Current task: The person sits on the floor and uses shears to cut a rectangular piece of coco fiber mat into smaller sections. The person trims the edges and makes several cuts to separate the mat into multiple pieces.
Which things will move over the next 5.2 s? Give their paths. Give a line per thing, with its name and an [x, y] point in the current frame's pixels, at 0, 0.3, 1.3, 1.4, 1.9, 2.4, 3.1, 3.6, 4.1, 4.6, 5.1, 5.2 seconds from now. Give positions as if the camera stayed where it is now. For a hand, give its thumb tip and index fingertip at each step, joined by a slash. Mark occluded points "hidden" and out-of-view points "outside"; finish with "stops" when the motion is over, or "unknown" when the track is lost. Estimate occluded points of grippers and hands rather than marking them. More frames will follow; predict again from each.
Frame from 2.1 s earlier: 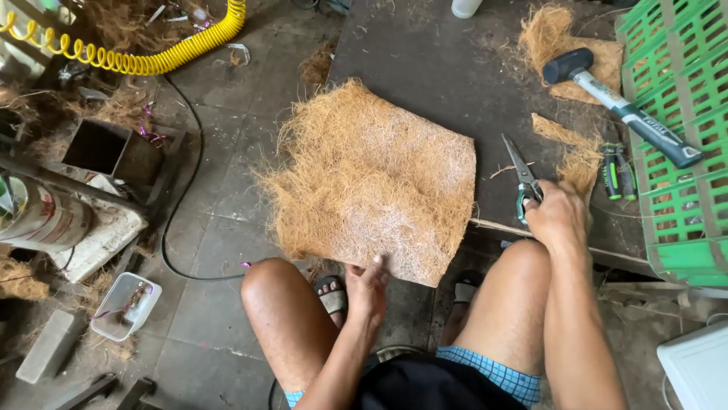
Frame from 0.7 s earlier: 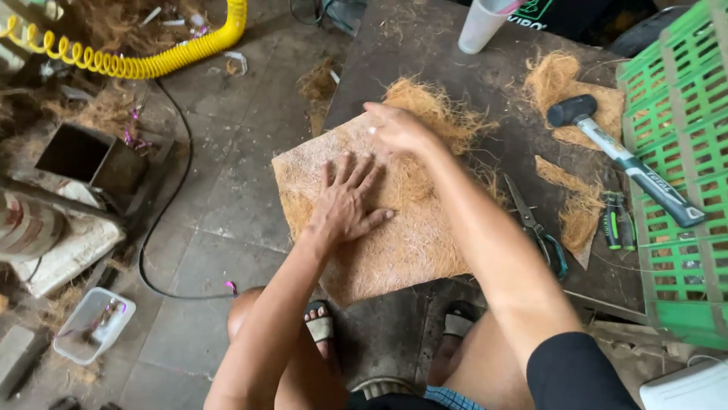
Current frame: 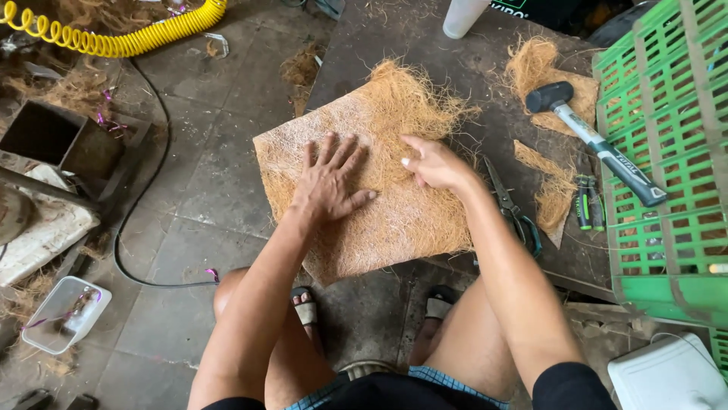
coco fiber mat: [366, 180] [367, 176] [367, 177] [358, 167] [344, 157] [345, 160] [386, 181] [379, 176] [389, 187] [384, 217] [375, 249] [379, 256]
teal-handled shears: [508, 208] [508, 208] [508, 208] [508, 208] [508, 213] [506, 221] [509, 229] stops
left hand: [380, 191]/[366, 147] [382, 192]/[366, 148] [426, 253]/[422, 250] [416, 241]/[413, 240] [397, 227]/[390, 235] [330, 264]/[369, 223] [368, 191]/[355, 165] [326, 147]/[328, 148] [308, 158]/[275, 133] [340, 241]/[310, 180] [350, 262]/[335, 202] [350, 266]/[340, 208]
right hand: [409, 165]/[401, 139] [429, 206]/[423, 189] [484, 247]/[491, 224] [512, 231]/[521, 216] [507, 238]/[522, 222] [506, 242]/[517, 225] [443, 185]/[434, 167] [399, 150]/[402, 137] [419, 159]/[421, 147] [449, 232]/[459, 213] [422, 269]/[423, 224] [418, 259]/[419, 221]

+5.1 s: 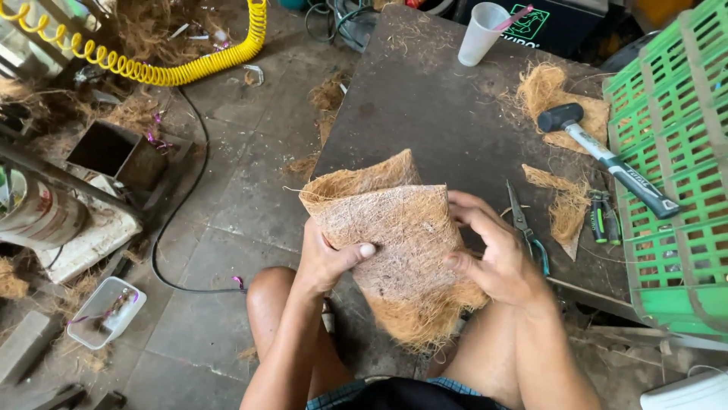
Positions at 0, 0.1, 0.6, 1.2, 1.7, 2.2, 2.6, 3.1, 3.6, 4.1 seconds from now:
coco fiber mat: [396, 245] [399, 250] [393, 252] [397, 257] [409, 257] [406, 255] [405, 238] [379, 194] [371, 207] [373, 200]
left hand: [375, 246]/[362, 197] [375, 249]/[367, 201] [378, 259]/[367, 207] [386, 258]/[377, 218] [373, 234]/[360, 216] [370, 222]/[357, 214] [255, 209]/[315, 165] [369, 232]/[367, 209] [372, 213]/[359, 189] [366, 190]/[354, 182]
right hand: [439, 258]/[439, 219] [435, 247]/[436, 216] [432, 240]/[431, 217] [433, 232]/[437, 207] [436, 231]/[436, 207] [429, 214]/[435, 216] [451, 258]/[442, 257] [470, 286]/[448, 268] [413, 223]/[422, 200] [419, 215]/[433, 192]

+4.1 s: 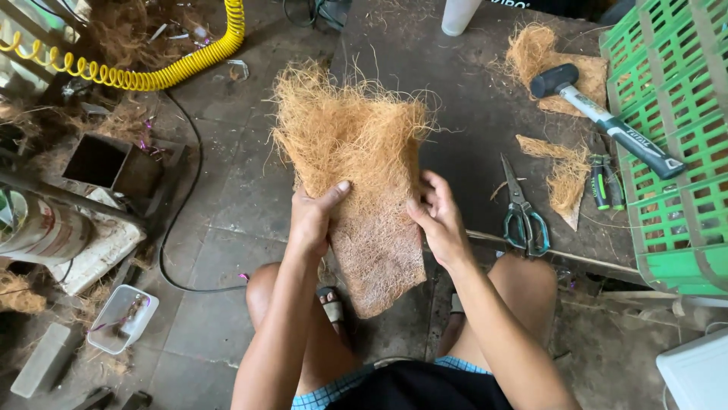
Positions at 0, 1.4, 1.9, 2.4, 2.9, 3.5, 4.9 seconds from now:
coco fiber mat: [362, 188] [378, 190] [378, 194] [379, 198] [397, 188] [376, 188] [367, 188]
left hand: [349, 180]/[338, 173] [340, 206]/[330, 187] [364, 216]/[360, 200] [367, 215]/[358, 203] [397, 241]/[371, 199] [385, 227]/[364, 210] [365, 208]/[351, 201]
right hand: [407, 201]/[422, 174] [404, 197]/[409, 191] [414, 222]/[417, 202] [414, 212]/[417, 194] [429, 188]/[445, 164] [415, 212]/[424, 201] [412, 220]/[420, 222]

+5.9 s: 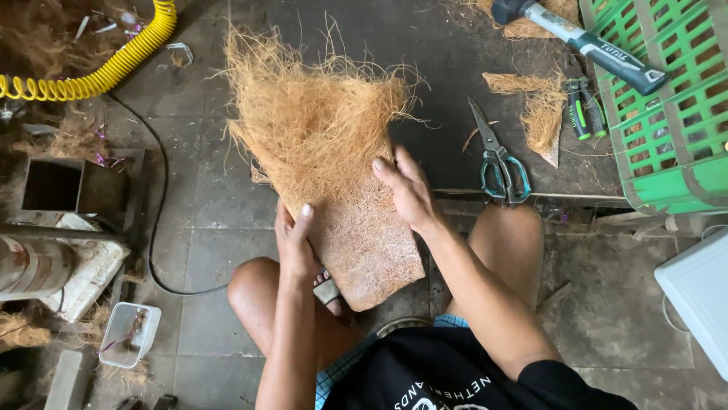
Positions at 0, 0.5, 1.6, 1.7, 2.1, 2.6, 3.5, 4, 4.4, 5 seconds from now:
coco fiber mat: [336, 180] [292, 185] [297, 163] [290, 161] [295, 160] [233, 158] [315, 192] [310, 195] [309, 189] [311, 205]
teal-handled shears: [497, 153] [497, 153] [497, 153] [497, 153] [497, 153] [497, 153] [494, 155] [490, 161] [439, 216] [419, 226]
left hand: [305, 203]/[297, 181] [251, 195]/[243, 193] [321, 201]/[304, 197] [312, 201]/[295, 198] [316, 197]/[299, 193] [314, 194]/[306, 177] [366, 214]/[392, 172] [373, 201]/[387, 166] [364, 187]/[370, 146] [382, 206]/[392, 167]
right hand: [378, 167]/[392, 141] [368, 199]/[370, 186] [375, 212]/[379, 177] [386, 212]/[385, 193] [384, 217]/[379, 195] [406, 115]/[397, 113] [498, 185]/[510, 167] [495, 186]/[506, 174] [437, 241]/[430, 222] [415, 246]/[414, 232]

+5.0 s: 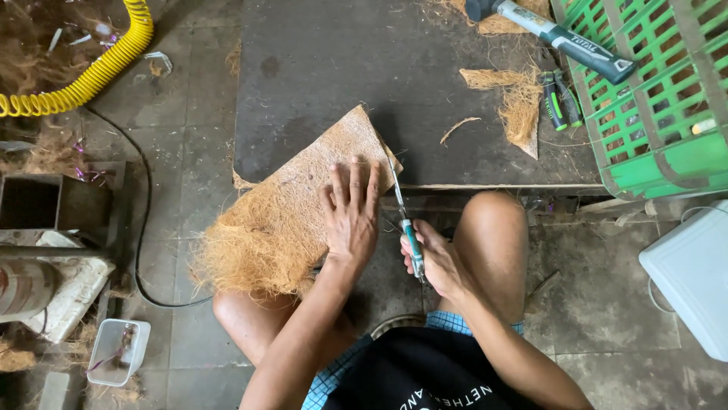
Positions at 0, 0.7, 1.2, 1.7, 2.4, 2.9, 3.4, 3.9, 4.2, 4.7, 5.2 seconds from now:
coco fiber mat: [296, 205] [299, 206] [301, 207] [302, 206] [305, 211] [308, 212] [308, 212] [309, 215] [310, 212] [336, 212] [346, 213]
teal-handled shears: [405, 221] [401, 216] [402, 219] [403, 217] [404, 214] [404, 213] [407, 213] [406, 208] [406, 209] [409, 207] [414, 198]
left hand: [367, 203]/[374, 163] [364, 202]/[374, 166] [358, 202]/[369, 164] [359, 206]/[373, 168] [361, 212]/[376, 175] [366, 220]/[381, 186] [367, 220]/[380, 187] [375, 226]/[384, 194] [388, 222]/[373, 180] [368, 182]/[366, 166] [364, 190]/[360, 180]
right hand: [402, 240]/[401, 227] [398, 240]/[402, 223] [399, 241]/[398, 226] [400, 239]/[397, 225] [404, 234]/[401, 221] [399, 235]/[399, 221] [408, 233]/[402, 224] [402, 228]/[402, 214] [401, 231]/[399, 216] [407, 230]/[408, 191] [420, 217]/[416, 180]

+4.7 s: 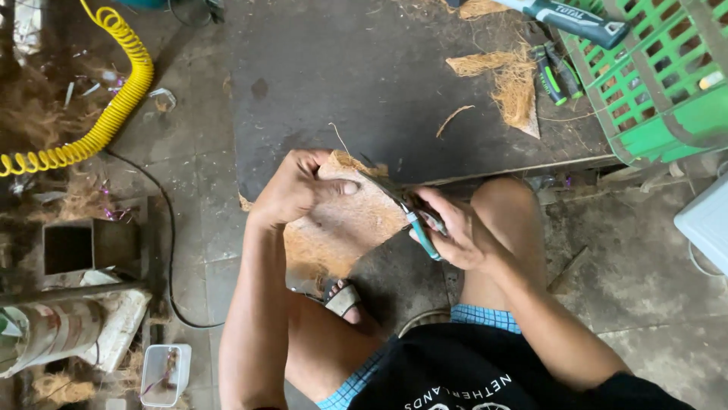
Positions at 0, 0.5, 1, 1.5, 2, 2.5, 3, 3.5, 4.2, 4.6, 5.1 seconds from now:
coco fiber mat: [337, 225] [347, 225] [352, 225] [356, 234] [362, 233] [339, 212] [320, 169] [323, 176] [331, 170] [309, 183] [310, 161]
teal-handled shears: [409, 210] [411, 201] [416, 203] [407, 199] [409, 195] [446, 159] [420, 199] [386, 211] [388, 212] [401, 222] [418, 245]
left hand: [364, 192]/[360, 176] [361, 200]/[356, 190] [364, 197]/[359, 190] [374, 201]/[372, 193] [375, 203]/[374, 195] [269, 165]/[267, 169] [209, 223]/[216, 216] [313, 213]/[318, 220] [296, 155]/[283, 130] [270, 193]/[268, 176] [336, 203]/[344, 181]
right hand: [412, 232]/[408, 193] [422, 218]/[412, 182] [426, 225]/[416, 186] [425, 218]/[405, 179] [428, 212]/[409, 180] [445, 186]/[439, 152] [413, 234]/[422, 186] [390, 231]/[390, 208] [393, 228]/[393, 206] [404, 243]/[402, 206] [431, 277]/[416, 252]

